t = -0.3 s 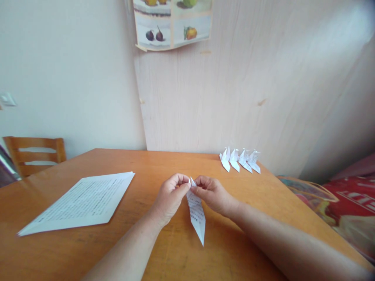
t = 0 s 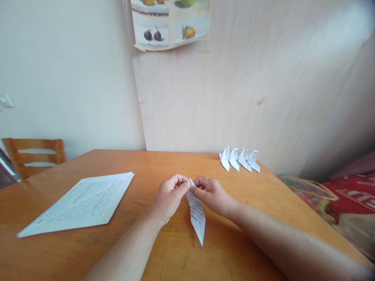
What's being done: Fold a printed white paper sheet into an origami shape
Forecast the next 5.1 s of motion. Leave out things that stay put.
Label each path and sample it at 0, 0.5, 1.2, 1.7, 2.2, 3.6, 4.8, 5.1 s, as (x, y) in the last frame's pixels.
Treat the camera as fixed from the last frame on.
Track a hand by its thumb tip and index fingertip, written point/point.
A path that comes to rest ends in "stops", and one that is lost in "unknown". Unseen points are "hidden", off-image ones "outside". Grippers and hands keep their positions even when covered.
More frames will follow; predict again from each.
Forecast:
left hand: (191, 183)/(190, 186) (190, 183)/(189, 187) (184, 180)/(183, 182) (192, 186)/(191, 187) (192, 187)/(191, 187) (191, 188)/(191, 189) stops
right hand: (190, 189)/(194, 193) (189, 188)/(192, 193) (189, 191)/(192, 195) (191, 186)/(194, 188) (194, 187)/(197, 187) stops

